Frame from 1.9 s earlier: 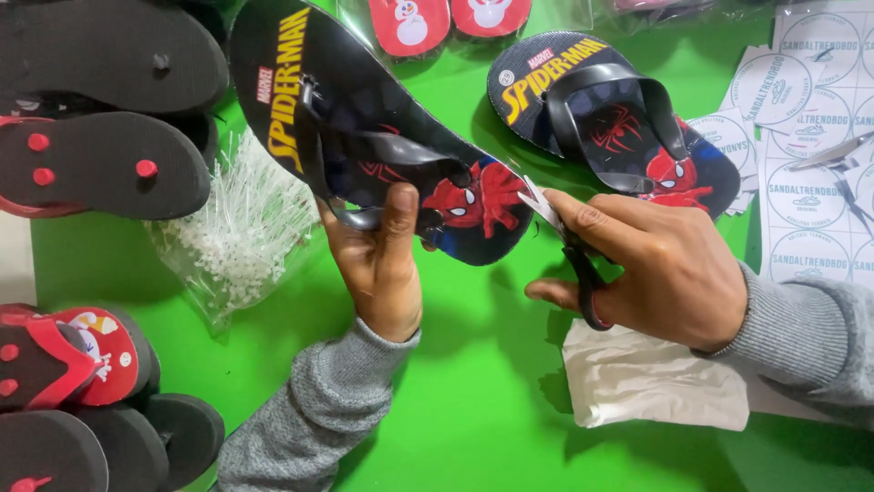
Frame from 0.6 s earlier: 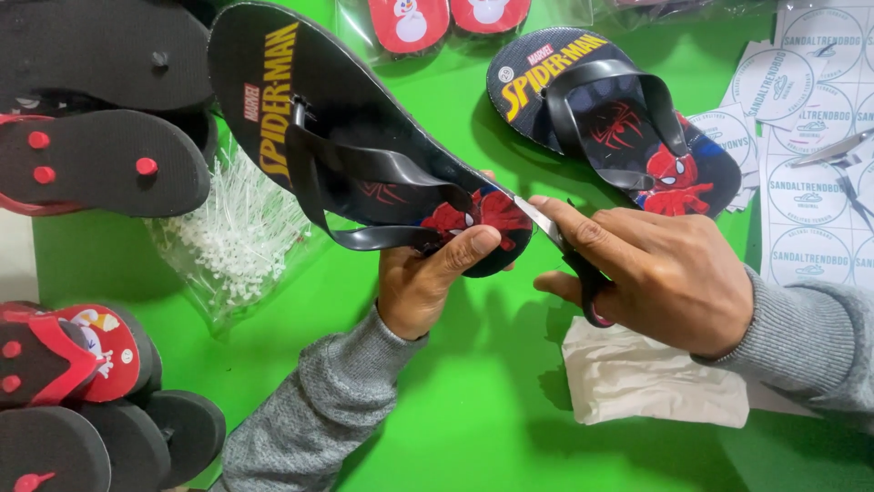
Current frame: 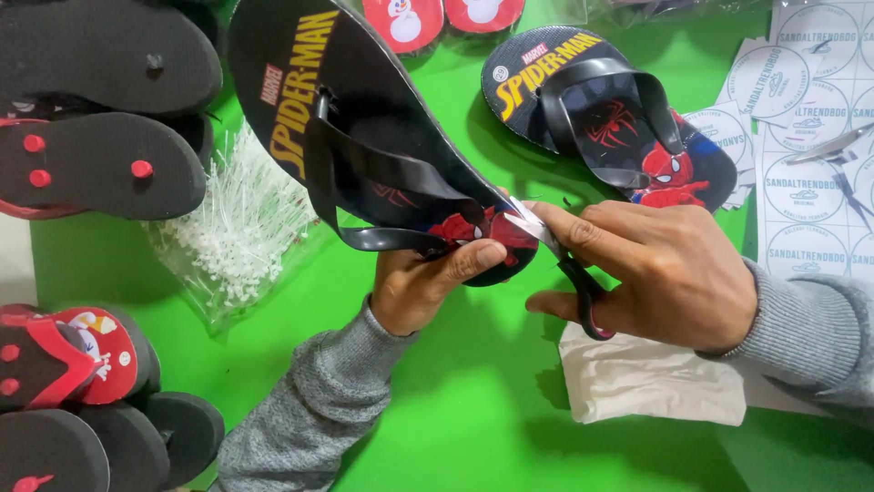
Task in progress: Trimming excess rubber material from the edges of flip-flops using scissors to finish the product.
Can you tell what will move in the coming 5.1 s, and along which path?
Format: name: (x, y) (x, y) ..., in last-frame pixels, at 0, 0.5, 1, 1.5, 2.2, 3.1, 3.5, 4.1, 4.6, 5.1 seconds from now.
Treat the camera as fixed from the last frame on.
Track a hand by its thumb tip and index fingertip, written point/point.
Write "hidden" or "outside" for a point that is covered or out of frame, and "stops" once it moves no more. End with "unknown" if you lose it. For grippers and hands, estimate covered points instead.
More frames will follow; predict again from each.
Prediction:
black Spider-Man flip-flop: (380, 145) (387, 149) (395, 147) (390, 139) (397, 138) (433, 146) (446, 149) (449, 142) (444, 137) (445, 131)
scissors with black and red handles: (567, 261) (565, 257) (565, 255) (576, 236) (579, 267) (556, 257) stops
left hand: (501, 251)/(498, 228) (504, 253)/(502, 226) (501, 254)/(504, 232) (463, 214)/(452, 173) (464, 209)/(465, 176) (439, 243)/(467, 165) (450, 252)/(480, 169) (452, 256)/(483, 170) (438, 247)/(468, 163) (438, 244)/(467, 160)
right hand: (535, 302)/(533, 207) (533, 290)/(535, 201) (536, 291)/(536, 200) (534, 282)/(541, 185) (531, 267)/(537, 215) (546, 255)/(523, 210) (550, 230)/(517, 211) (550, 232)/(516, 215) stops

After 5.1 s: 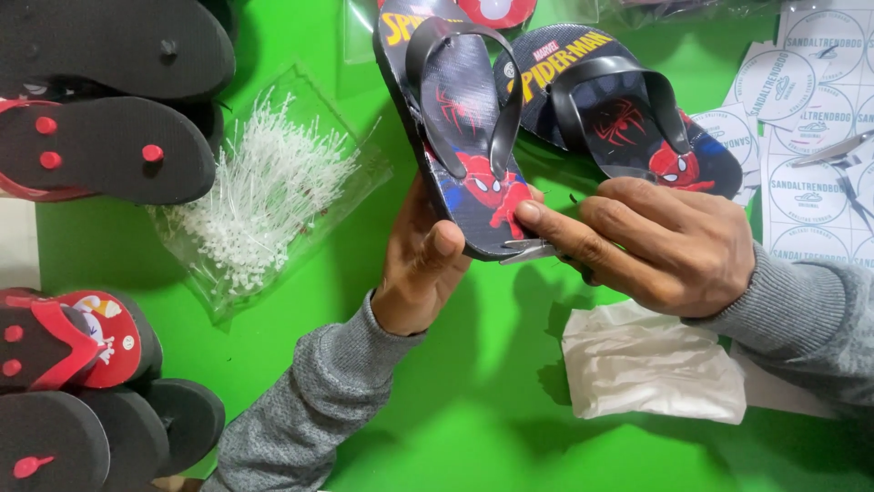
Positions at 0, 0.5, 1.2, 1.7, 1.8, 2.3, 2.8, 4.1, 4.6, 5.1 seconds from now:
black Spider-Man flip-flop: (459, 123) (467, 122) (469, 123) (478, 124) (478, 125) (473, 122) (471, 121) (475, 113) stops
left hand: (449, 234)/(478, 154) (463, 242)/(487, 156) (472, 244)/(494, 157) (476, 248)/(498, 162) (477, 248)/(497, 161) (484, 248)/(494, 158) (471, 237)/(483, 147) (454, 237)/(485, 160) (461, 237)/(494, 164) (459, 235)/(488, 158)
right hand: (558, 232)/(526, 203) (561, 231)/(522, 208) (552, 227)/(522, 208) (546, 236)/(521, 210) (548, 234)/(521, 210) (551, 233)/(520, 211) (552, 244)/(531, 205) (553, 220)/(518, 204) (540, 234)/(514, 207) (546, 224)/(514, 205)

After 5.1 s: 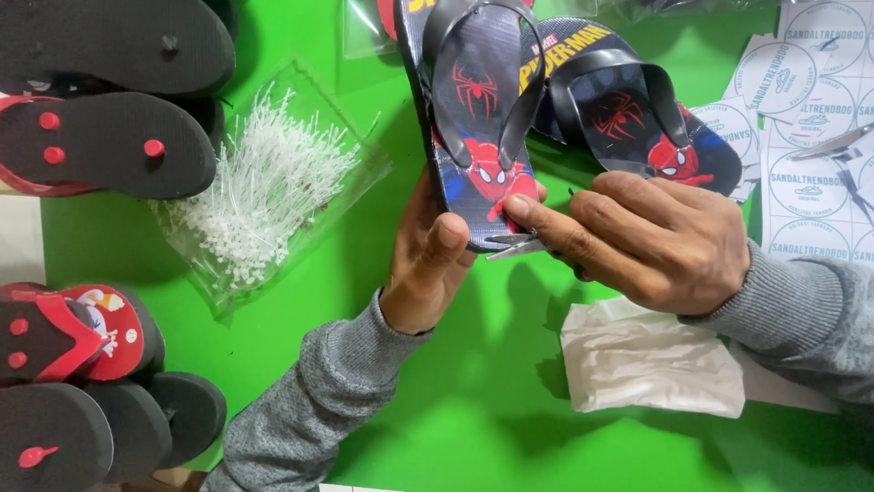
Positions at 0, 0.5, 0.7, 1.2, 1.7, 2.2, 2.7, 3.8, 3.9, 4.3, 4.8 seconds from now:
black Spider-Man flip-flop: (475, 104) (480, 103) (473, 103) (470, 103) (394, 89) (409, 82) (392, 51) stops
black Spider-Man flip-flop: (616, 112) (616, 112) (616, 112) (616, 112) (616, 112) (609, 109) (599, 103) (561, 91) (543, 70) (534, 85) (526, 106)
scissors with black and red handles: (546, 245) (546, 245) (546, 246) (545, 242) (692, 99) (673, 94) (640, 133) (701, 80) (697, 81) (677, 106) (648, 130)
left hand: (456, 227)/(486, 151) (459, 226)/(484, 145) (460, 230)/(488, 150) (468, 229)/(484, 143) (461, 187)/(465, 172) (381, 201)/(533, 182) (439, 206)/(519, 237) (511, 144)/(499, 112) (502, 141)/(483, 108) (537, 192)/(484, 91) (539, 226)/(524, 110)
right hand: (544, 216)/(511, 197) (553, 213)/(510, 201) (553, 213)/(511, 201) (558, 215)/(519, 194) (607, 128)/(673, 29) (614, 141)/(665, 25) (605, 178)/(624, 48) (649, 108)/(633, 36) (641, 124)/(634, 36) (634, 129)/(606, 65) (616, 172)/(575, 88)

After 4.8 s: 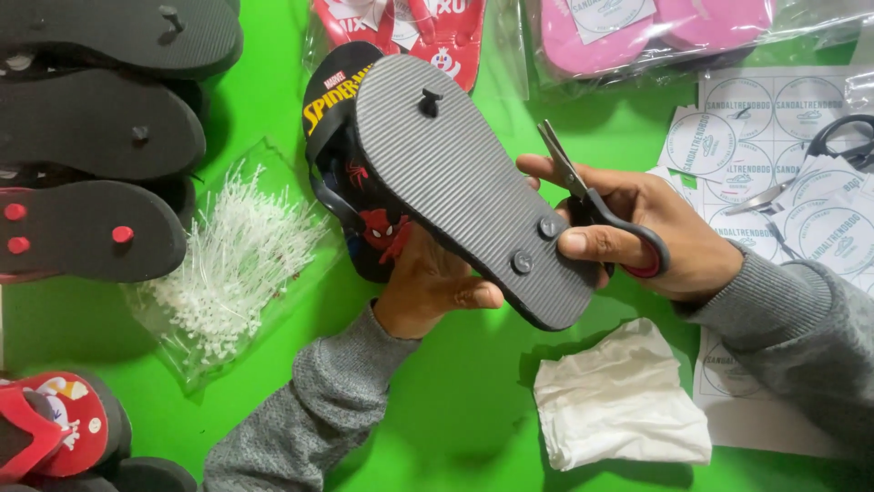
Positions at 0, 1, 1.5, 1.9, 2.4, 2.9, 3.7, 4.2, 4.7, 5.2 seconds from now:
black Spider-Man flip-flop: (474, 194) (405, 182) (401, 176) (401, 184) (388, 178) (390, 176) (407, 172) (414, 169) (416, 177) (419, 187)
scissors with black and red handles: (590, 202) (555, 271) (555, 276) (553, 280) (557, 274) (551, 283) (565, 274) (584, 248) stops
left hand: (500, 293)/(479, 182) (486, 257)/(455, 186) (487, 262)/(451, 190) (497, 270)/(465, 199) (466, 246)/(420, 183) (464, 252)/(416, 181) (497, 265)/(429, 182) (487, 235)/(472, 200) (466, 251)/(401, 202) (438, 216)/(423, 192)
right hand: (564, 245)/(524, 162) (519, 296)/(520, 223) (533, 291)/(522, 235) (529, 303)/(522, 236) (525, 302)/(525, 229) (523, 291)/(520, 237) (522, 310)/(530, 227) (537, 284)/(547, 198) (543, 266)/(549, 210) (548, 259)/(549, 211)

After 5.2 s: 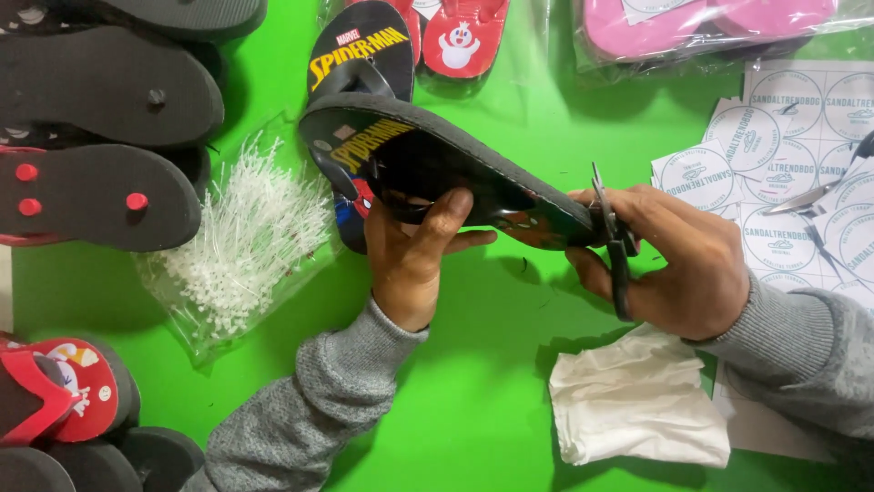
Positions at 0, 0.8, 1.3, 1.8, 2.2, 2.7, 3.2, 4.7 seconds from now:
black Spider-Man flip-flop: (448, 169) (436, 161) (440, 164) (442, 166) (448, 169) (450, 169) (469, 186) (464, 182)
scissors with black and red handles: (613, 243) (593, 238) (591, 240) (590, 243) (591, 242) (591, 242) (605, 244) (611, 284)
left hand: (464, 201)/(448, 175) (453, 184)/(410, 140) (462, 191)/(422, 150) (464, 195)/(413, 148) (470, 200)/(419, 148) (470, 202)/(421, 152) (469, 197)/(427, 133) (539, 273)/(484, 169)
right hand: (575, 252)/(581, 202) (579, 262)/(578, 197) (587, 253)/(575, 197) (585, 258)/(577, 202) (586, 260)/(576, 199) (584, 261)/(576, 200) (570, 257)/(581, 192) (558, 272)/(575, 236)

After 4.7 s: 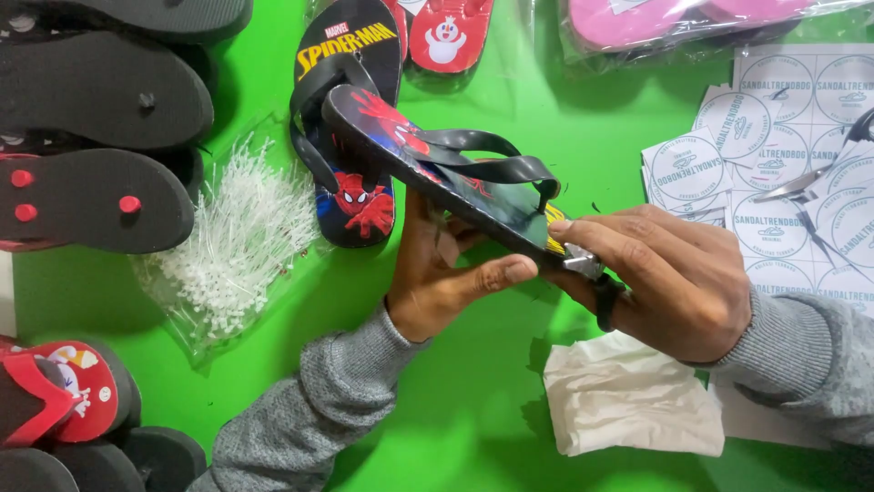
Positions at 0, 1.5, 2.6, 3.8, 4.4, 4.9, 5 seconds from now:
black Spider-Man flip-flop: (451, 178) (439, 167) (458, 171) (472, 183) (475, 194) stops
scissors with black and red handles: (598, 276) (573, 273) (576, 277) (575, 276) (578, 281) stops
left hand: (527, 267)/(471, 164) (527, 271)/(456, 164) (546, 285)/(476, 168) (520, 263)/(462, 160) (531, 279)/(462, 166) (537, 284)/(471, 175) (539, 282)/(473, 175)
right hand: (547, 265)/(562, 229) (542, 279)/(543, 218) (548, 284)/(552, 223) (545, 289)/(556, 227) (542, 296)/(558, 230) stops

